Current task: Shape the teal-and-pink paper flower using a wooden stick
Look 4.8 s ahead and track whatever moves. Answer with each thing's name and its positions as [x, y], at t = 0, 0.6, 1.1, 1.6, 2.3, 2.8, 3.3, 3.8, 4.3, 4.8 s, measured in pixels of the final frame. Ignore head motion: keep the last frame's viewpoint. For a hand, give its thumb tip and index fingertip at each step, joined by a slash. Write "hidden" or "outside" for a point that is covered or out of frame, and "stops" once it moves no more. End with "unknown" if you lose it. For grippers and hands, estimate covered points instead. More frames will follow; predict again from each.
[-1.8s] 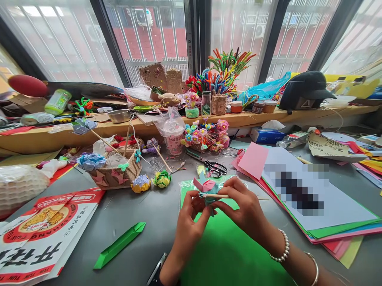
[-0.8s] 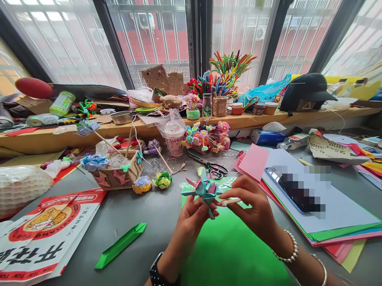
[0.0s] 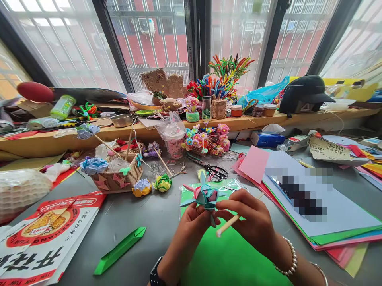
thin wooden stick: [236, 218] [236, 201] [237, 203] [235, 203] [235, 202] [234, 206] [240, 202] [241, 202] [239, 203] [240, 200]
left hand: [212, 212]/[212, 200] [215, 212]/[217, 208] [213, 210]/[213, 210] [213, 211]/[210, 215] [212, 211]/[207, 213] [210, 211]/[207, 204] [205, 204]/[199, 193] [208, 207]/[206, 192] [211, 207]/[208, 200] [214, 210]/[211, 204]
right hand: [222, 211]/[217, 208] [219, 204]/[221, 207] [217, 210]/[218, 203] [215, 206]/[214, 204] [217, 203]/[215, 206] [222, 204]/[216, 208] [227, 206]/[219, 204] [219, 210]/[219, 202] [221, 202]/[218, 203] [217, 202]/[217, 203]

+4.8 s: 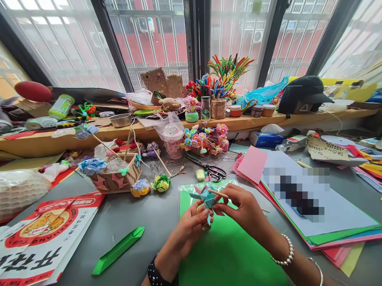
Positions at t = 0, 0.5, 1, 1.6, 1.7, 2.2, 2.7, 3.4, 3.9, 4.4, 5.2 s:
teal-and-pink paper flower: [207, 198] [210, 197] [209, 199] [209, 200] [209, 200] [208, 200] [209, 199] [207, 201] [209, 200] [210, 201] [210, 211]
thin wooden stick: [238, 201] [237, 202] [236, 201] [236, 202] [236, 202] [236, 202] [238, 201] [236, 203] [237, 203] [232, 214] [233, 201]
left hand: [212, 210]/[209, 205] [213, 210]/[210, 201] [216, 210]/[209, 195] [215, 210]/[206, 196] [215, 210]/[206, 195] [216, 212]/[207, 200] [218, 212]/[209, 195] [216, 213]/[206, 196] [216, 211]/[207, 197] [210, 215]/[206, 193] [209, 219]/[207, 201]
right hand: [214, 203]/[214, 203] [214, 205]/[217, 212] [216, 201]/[218, 211] [217, 200]/[215, 206] [217, 200]/[216, 206] [218, 199]/[216, 204] [219, 198]/[218, 204] [217, 201]/[215, 206] [219, 199]/[216, 202] [215, 214]/[214, 215] [218, 218]/[213, 200]

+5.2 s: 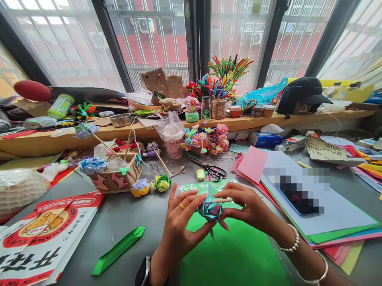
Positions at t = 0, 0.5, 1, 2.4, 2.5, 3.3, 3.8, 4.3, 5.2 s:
thin wooden stick: [234, 199] [233, 205] [231, 187] [242, 199] [241, 201] [240, 199] [240, 200] [236, 204] [241, 203]
left hand: [210, 217]/[208, 199] [217, 227]/[214, 202] [214, 212]/[207, 202] stops
right hand: [219, 216]/[214, 199] [220, 216]/[219, 211] [228, 189]/[221, 194] [219, 205]/[216, 203] [218, 207]/[214, 206] [218, 204]/[215, 203] [218, 204]/[215, 204] [223, 212]/[215, 209] [220, 196]/[225, 217]

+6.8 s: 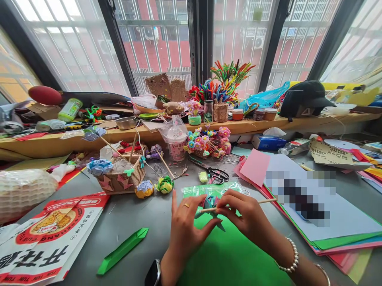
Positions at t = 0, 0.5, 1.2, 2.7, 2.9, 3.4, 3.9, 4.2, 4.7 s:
teal-and-pink paper flower: [211, 204] [212, 203] [213, 203] [209, 200] [208, 199] [211, 197] [209, 197] [212, 193] [207, 201]
thin wooden stick: [239, 205] [243, 205] [243, 206] [242, 206] [242, 205] [245, 206] [241, 202] [241, 203] [235, 212]
left hand: [218, 219]/[208, 198] [206, 211]/[212, 210] [207, 210]/[213, 209] [202, 212]/[211, 210] [204, 213]/[211, 211] [202, 209]/[211, 208] [203, 216]/[212, 212] [204, 210]/[179, 192] [213, 219]/[203, 186]

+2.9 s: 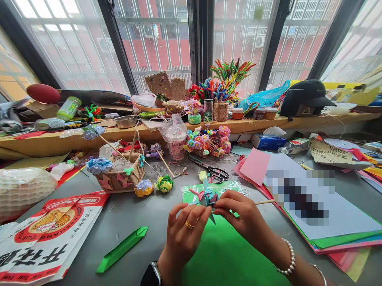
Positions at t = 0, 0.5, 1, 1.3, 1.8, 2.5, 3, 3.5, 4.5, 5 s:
thin wooden stick: [242, 204] [245, 205] [241, 201] [241, 202] [235, 210] [235, 208] [234, 210] [238, 208] [241, 208] [243, 205]
left hand: [204, 212]/[211, 209] [202, 208]/[211, 207] [203, 215]/[212, 210] [204, 209]/[179, 190] [213, 218]/[203, 184] [216, 216]/[204, 186] [214, 217]/[206, 194] [214, 215]/[208, 194] [211, 211]/[203, 186] [214, 213]/[204, 185]
right hand: [216, 208]/[214, 211] [219, 207]/[216, 208] [216, 210]/[214, 211] [221, 202]/[219, 204] [216, 209]/[219, 214] [220, 208]/[218, 211] [220, 212]/[219, 213] [222, 210]/[219, 211] [223, 210]/[221, 211] [227, 204]/[220, 207]

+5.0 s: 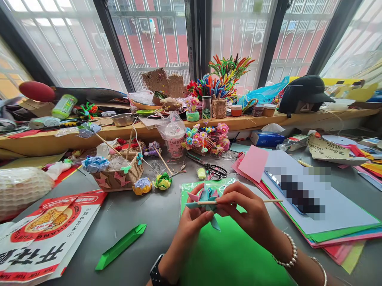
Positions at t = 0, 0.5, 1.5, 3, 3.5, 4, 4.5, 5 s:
teal-and-pink paper flower: [205, 199] [210, 198] [210, 198] [204, 199] [205, 198] [204, 199] [203, 197] [212, 205]
thin wooden stick: [240, 202] [244, 201] [243, 201] [236, 204] [235, 203] [235, 204] [234, 195] [235, 201]
left hand: [211, 211]/[202, 183] [204, 208]/[211, 204] [204, 207]/[210, 205] [215, 214]/[198, 179] [217, 212]/[196, 179] [218, 214]/[209, 187] [213, 211]/[198, 178] [210, 219]/[194, 176]
right hand: [224, 201]/[217, 205] [221, 205]/[213, 209] [214, 205]/[215, 208] [214, 204]/[215, 210] [215, 204]/[215, 209] [216, 205]/[214, 208] [218, 208]/[219, 191] [219, 213]/[212, 196]

